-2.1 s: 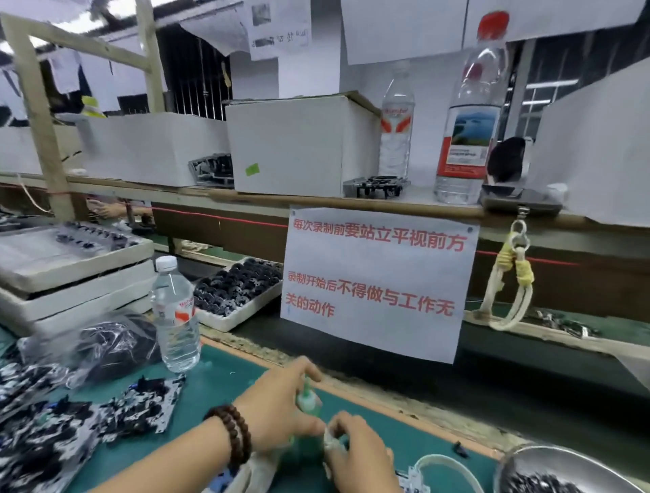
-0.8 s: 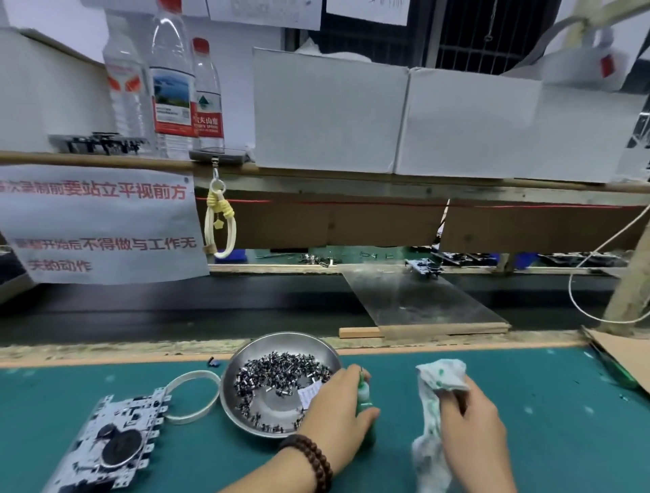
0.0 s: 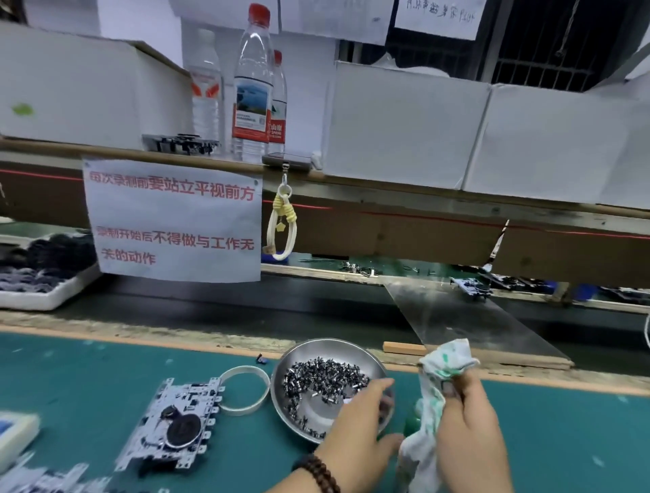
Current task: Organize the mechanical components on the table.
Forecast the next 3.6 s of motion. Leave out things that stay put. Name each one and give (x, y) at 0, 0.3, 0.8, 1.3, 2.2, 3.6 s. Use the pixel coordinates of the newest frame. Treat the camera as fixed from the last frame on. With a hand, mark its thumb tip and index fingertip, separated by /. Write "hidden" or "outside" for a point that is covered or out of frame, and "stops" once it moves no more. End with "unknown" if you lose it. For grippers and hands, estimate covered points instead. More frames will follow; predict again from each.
green-stained white cloth: (432, 407) (222, 411) hidden hidden hidden hidden
left hand: (396, 423)/(397, 368) (217, 370)/(233, 348) outside outside outside outside
right hand: (441, 379)/(426, 350) (260, 396)/(255, 366) outside outside outside outside/(12, 348)

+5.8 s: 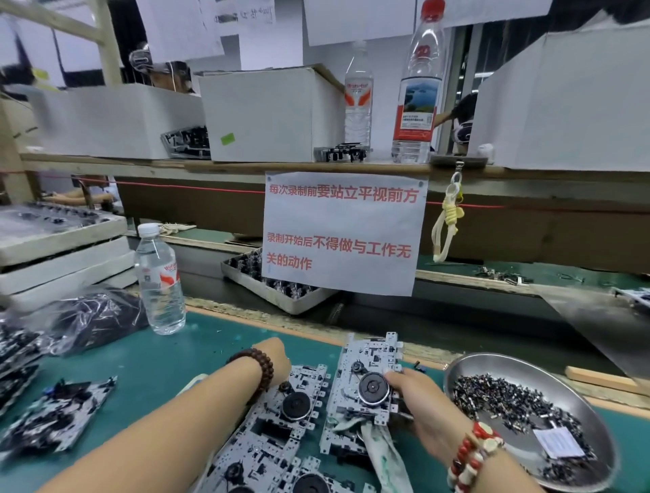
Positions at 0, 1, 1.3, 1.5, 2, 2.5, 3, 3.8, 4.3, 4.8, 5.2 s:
green-stained white cloth: (384, 457) (384, 457) (384, 457) (384, 457) (384, 457) (384, 457) (384, 457) (384, 457) (384, 457) (384, 457) (450, 459)
metal cassette mechanism: (366, 378) (374, 391) (352, 418) stops
metal cassette mechanism: (58, 417) (58, 417) (58, 417) (58, 417) (58, 417) (58, 417) (54, 413) (143, 331) (336, 325) (394, 367) (394, 350)
left hand: (283, 353)/(283, 357) (325, 365)/(289, 331) (322, 367)/(291, 336) (322, 368)/(293, 333) (324, 358)/(300, 327) (52, 329)/(40, 342) (30, 402)/(20, 423) (161, 328)/(133, 328) (348, 338)/(330, 308) (381, 413)/(360, 378) (440, 446)/(441, 430)
right hand: (383, 371)/(386, 364) (297, 379)/(303, 391) (295, 415)/(307, 399) (332, 412)/(318, 406) (330, 364)/(322, 353) (159, 349)/(157, 350) (109, 379)/(122, 382) (139, 295)/(144, 321) (324, 304)/(310, 311) (417, 331)/(411, 326) (419, 322)/(420, 313)

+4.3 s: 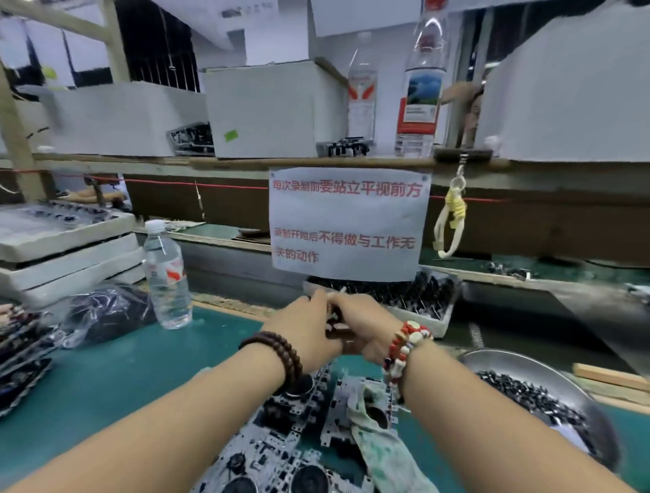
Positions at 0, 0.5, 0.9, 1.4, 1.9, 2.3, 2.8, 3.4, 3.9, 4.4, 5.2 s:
green-stained white cloth: (384, 447) (384, 447) (454, 455) (440, 455) (449, 450) (454, 458) (434, 430) hidden hidden hidden hidden
metal cassette mechanism: (336, 320) (395, 362) (396, 345) (383, 360) (382, 361) (367, 393) (359, 401) (349, 407) hidden hidden hidden
left hand: (349, 333)/(331, 303) (381, 407)/(362, 373) (440, 441)/(443, 426) (403, 427)/(398, 417) (444, 463)/(430, 451) (433, 458)/(431, 439) (301, 333)/(305, 327) (253, 321)/(253, 306) (67, 329)/(39, 315) (52, 328)/outside (46, 334)/outside
right hand: (325, 299)/(311, 306) (420, 327)/(414, 322) (421, 317)/(423, 308) (410, 324)/(410, 318) (406, 331)/(408, 324) (390, 355)/(387, 339) (377, 364)/(375, 371) (266, 347)/(276, 297) (151, 343)/(164, 300) (115, 331)/(119, 297) (130, 343)/(131, 313)

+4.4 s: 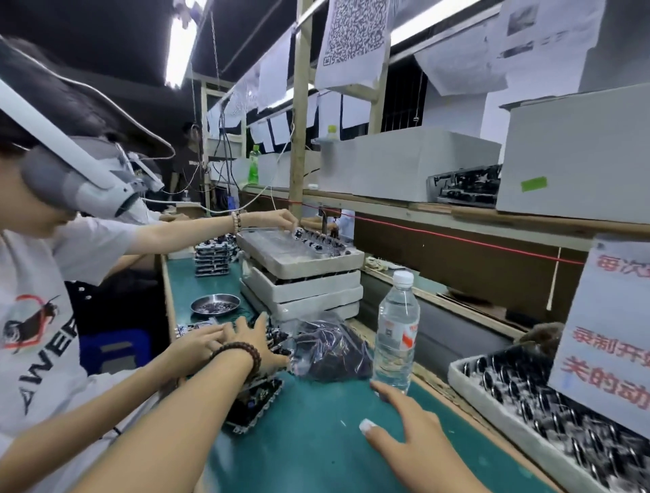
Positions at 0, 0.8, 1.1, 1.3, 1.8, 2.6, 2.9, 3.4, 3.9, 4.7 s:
metal cassette mechanism: hidden (272, 338) (270, 324) (295, 314) (384, 386) (361, 396) (363, 393) (348, 421) (326, 453) (326, 453)
metal cassette mechanism: hidden (255, 367) (255, 367) (255, 367) (255, 367) (255, 367) (255, 367) (255, 367) (255, 367) (272, 358)
thin black rubber belt: hidden hidden hidden hidden (415, 398) (412, 420) (404, 426) (379, 451) hidden hidden
left hand: (292, 357)/(263, 310) (285, 359)/(262, 313) (276, 348)/(263, 299) (316, 341)/(291, 295) (421, 428)/(393, 349) (401, 444)/(374, 356) (388, 437)/(367, 338) (371, 463)/(340, 361) (345, 428)/(339, 372) (277, 381)/(269, 332)
right hand: (359, 410)/(365, 362) (368, 431)/(376, 390) (385, 440)/(390, 402) (396, 445)/(397, 409) (424, 413)/(416, 404) (418, 431)/(420, 443) (406, 442)/(410, 456) (412, 486)/(418, 472) (393, 473)/(397, 460) (382, 480)/(374, 485)

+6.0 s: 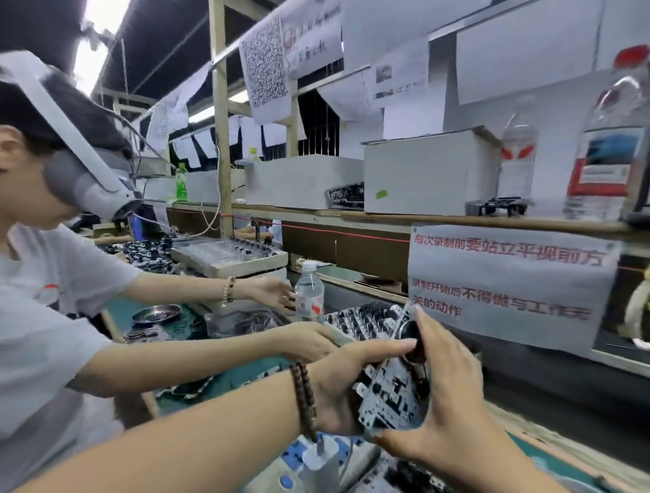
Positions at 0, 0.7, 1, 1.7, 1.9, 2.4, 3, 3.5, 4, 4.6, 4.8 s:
metal cassette mechanism: (394, 378) (441, 407) (433, 442) (445, 439) (461, 437) (507, 389) (508, 443) (503, 479) (508, 472) (513, 475) (513, 475)
left hand: (416, 368)/(416, 388) (442, 382)/(449, 387) (433, 411)/(444, 393) (446, 380)/(439, 387) (452, 405)/(446, 395) (489, 377)/(495, 382) (481, 410)/(462, 400) (488, 427)/(477, 404) (495, 458)/(493, 436) outside outside
right hand: (369, 440)/(417, 302) (407, 448)/(453, 329) (429, 452)/(458, 349) outside/(454, 375) (457, 490)/(475, 379) (477, 418)/(517, 385) (541, 451)/(531, 438) outside/(543, 480) (556, 490)/(574, 468) outside outside

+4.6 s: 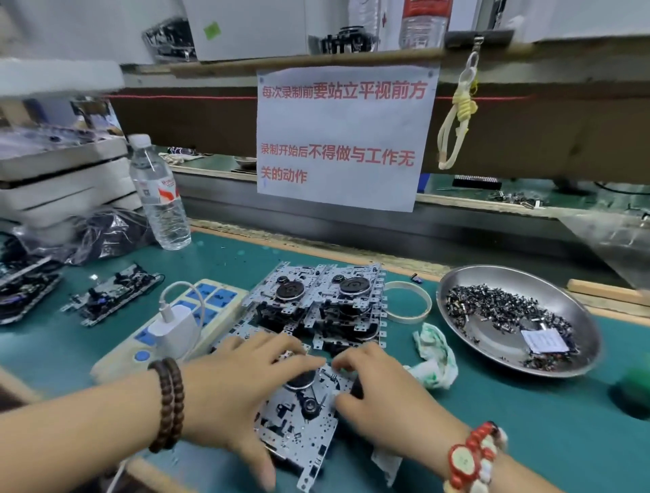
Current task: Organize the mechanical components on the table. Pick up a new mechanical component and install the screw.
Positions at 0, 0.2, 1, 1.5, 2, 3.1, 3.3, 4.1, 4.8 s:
metal cassette mechanism: (303, 417) (304, 419) (351, 441) (336, 439) (356, 440) (604, 444) (556, 437) (545, 450) (550, 479)
left hand: (276, 482)/(332, 356) (289, 492)/(339, 368) (345, 487)/(389, 388) outside/(338, 373) (331, 422)/(323, 359) (512, 429)/(528, 377) (481, 422)/(494, 371) (470, 404)/(464, 383) (481, 415)/(474, 369)
right hand: (327, 381)/(324, 352) (326, 381)/(328, 348) (370, 380)/(355, 359) (324, 367)/(313, 358) (361, 378)/(391, 392) (603, 456)/(628, 458) (556, 380)/(568, 394) (484, 332)/(477, 336) (487, 342)/(484, 343)

